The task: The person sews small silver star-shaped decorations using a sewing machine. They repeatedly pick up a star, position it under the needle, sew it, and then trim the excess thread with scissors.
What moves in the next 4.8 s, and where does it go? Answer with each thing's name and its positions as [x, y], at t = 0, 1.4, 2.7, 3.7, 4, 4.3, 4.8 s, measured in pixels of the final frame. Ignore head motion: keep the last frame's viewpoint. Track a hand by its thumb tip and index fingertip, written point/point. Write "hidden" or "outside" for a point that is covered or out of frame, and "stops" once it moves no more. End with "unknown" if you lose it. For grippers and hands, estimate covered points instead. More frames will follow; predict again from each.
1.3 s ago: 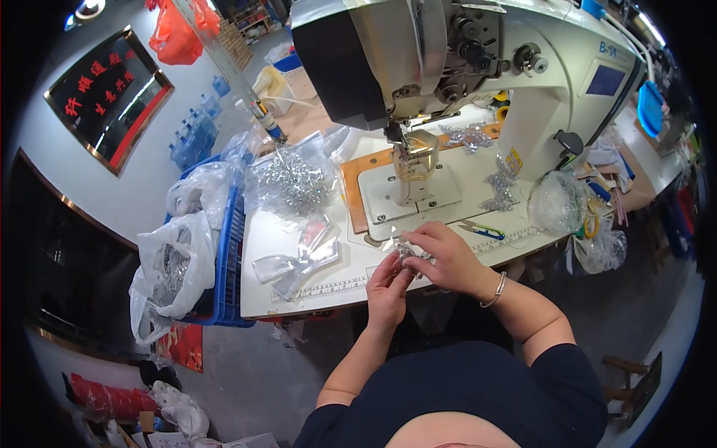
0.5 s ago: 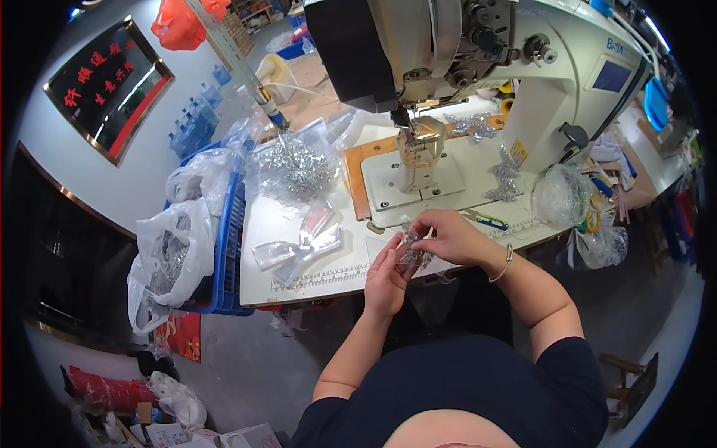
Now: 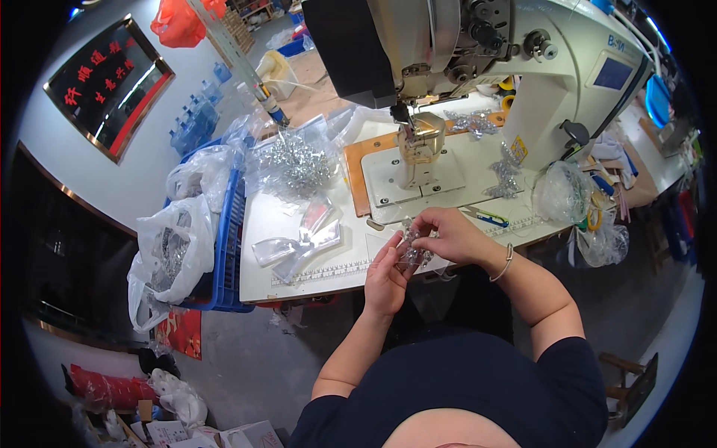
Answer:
silver rhinestone decoration on clear strap: [411, 249] [411, 252] [395, 238] [411, 238] [404, 236] [400, 244] [413, 227]
left hand: [393, 250]/[400, 233] [405, 256]/[395, 240] [387, 242]/[374, 229] [415, 249]/[411, 235] [411, 243]/[407, 235] [410, 244]/[402, 235] [404, 244]/[402, 231]
right hand: [417, 245]/[418, 234] [407, 252]/[412, 243] [420, 230]/[412, 215] [415, 235]/[419, 236] [418, 235]/[421, 211] [416, 250]/[412, 235] [411, 252]/[418, 233]

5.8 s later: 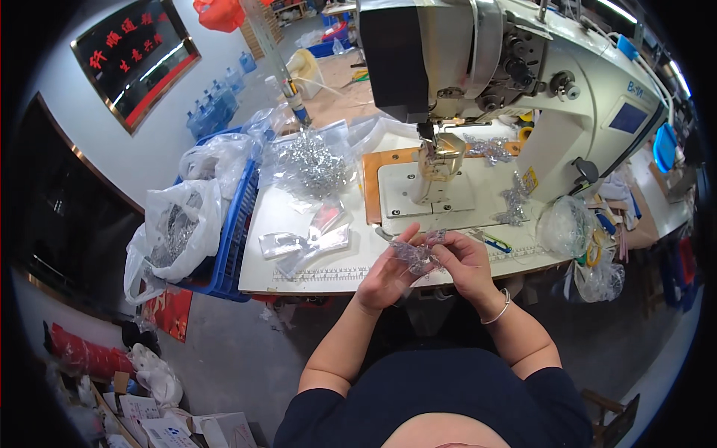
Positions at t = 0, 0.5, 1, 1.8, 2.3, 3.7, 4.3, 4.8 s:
silver rhinestone decoration on clear strap: [417, 256] [421, 235] [437, 178] [431, 163] [434, 159] [432, 164] stops
left hand: [376, 279]/[418, 228] [416, 237]/[417, 221] [425, 166]/[428, 162] [421, 147]/[421, 144] [419, 149]/[418, 140] [421, 150]/[419, 141] [420, 152]/[418, 148] [420, 151]/[419, 148]
right hand: [435, 249]/[430, 243] [435, 226]/[431, 222] [451, 165]/[451, 172] [441, 152]/[451, 156] [439, 144]/[439, 149] stops

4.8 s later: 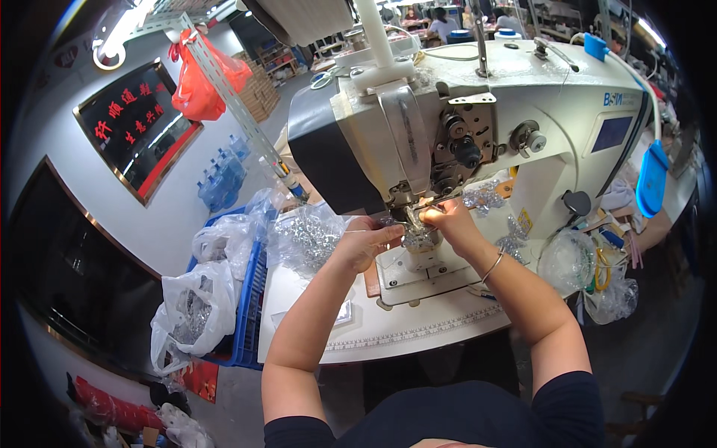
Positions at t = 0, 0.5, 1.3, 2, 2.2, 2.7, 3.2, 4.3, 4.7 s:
silver rhinestone decoration on clear strap: [414, 236] [416, 236] [415, 232] [413, 231] [413, 231] [415, 232] [413, 230] [413, 328] [410, 325]
left hand: [402, 227]/[402, 222] [402, 230]/[401, 217] [401, 228]/[398, 215] [399, 227]/[398, 215] [399, 226]/[398, 214] [401, 225]/[398, 213] [403, 234]/[402, 219] [414, 350]/[422, 346] [404, 330]/[402, 314]
right hand: [423, 214]/[422, 215] [429, 215]/[433, 214] [428, 208]/[430, 210] [427, 205]/[429, 213] [426, 206]/[430, 215] [427, 208]/[428, 208] [431, 215]/[437, 214] [432, 316]/[424, 311] [417, 327]/[418, 308]

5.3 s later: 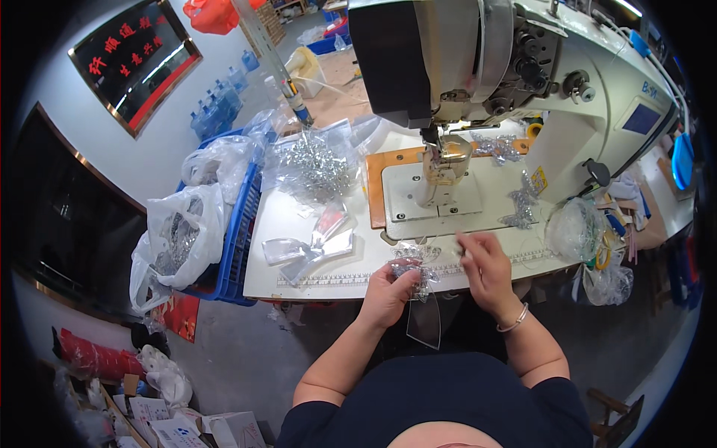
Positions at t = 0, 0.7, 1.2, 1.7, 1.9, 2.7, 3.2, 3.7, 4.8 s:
silver rhinestone decoration on clear strap: [413, 272] [424, 279] [422, 275] [423, 275] [424, 273] [423, 281] [424, 284] [416, 277] [406, 257]
blue and green thread snips: [462, 253] [440, 267] [442, 266] [441, 266] [444, 264] hidden hidden [477, 258] [453, 266]
left hand: [416, 274]/[417, 262] [426, 282]/[426, 268] [424, 276]/[427, 267] [427, 279]/[426, 266] [426, 279]/[424, 263] [428, 292]/[425, 279] [426, 293]/[425, 279] [405, 295]/[420, 293] [401, 266]/[397, 247]
right hand: [460, 256]/[460, 234] [449, 273]/[448, 261] [450, 273]/[450, 261] [448, 275]/[448, 263] [454, 271]/[453, 260] [453, 279]/[446, 268] [455, 278]/[448, 270] [477, 260]/[453, 247] [434, 265]/[435, 262]

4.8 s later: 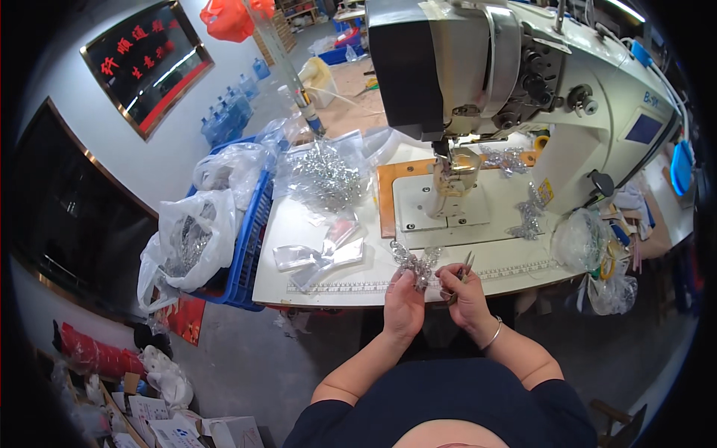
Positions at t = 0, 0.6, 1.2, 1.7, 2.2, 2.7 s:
silver rhinestone decoration on clear strap: [416, 265] [421, 271] [421, 274] [423, 274] [420, 273] [384, 243]
blue and green thread snips: [462, 276] [458, 270] [462, 270] [463, 272] [461, 268] [479, 265]
left hand: [411, 274]/[408, 256] [408, 276]/[404, 261] [402, 279]/[402, 263] [409, 283]/[400, 262] [395, 282]/[399, 259] [380, 252]/[362, 232]
right hand: [443, 274]/[444, 271] [439, 274]/[443, 260] [440, 275]/[445, 261] [443, 276]/[446, 262] [443, 273]/[445, 260] [468, 265]/[468, 250]

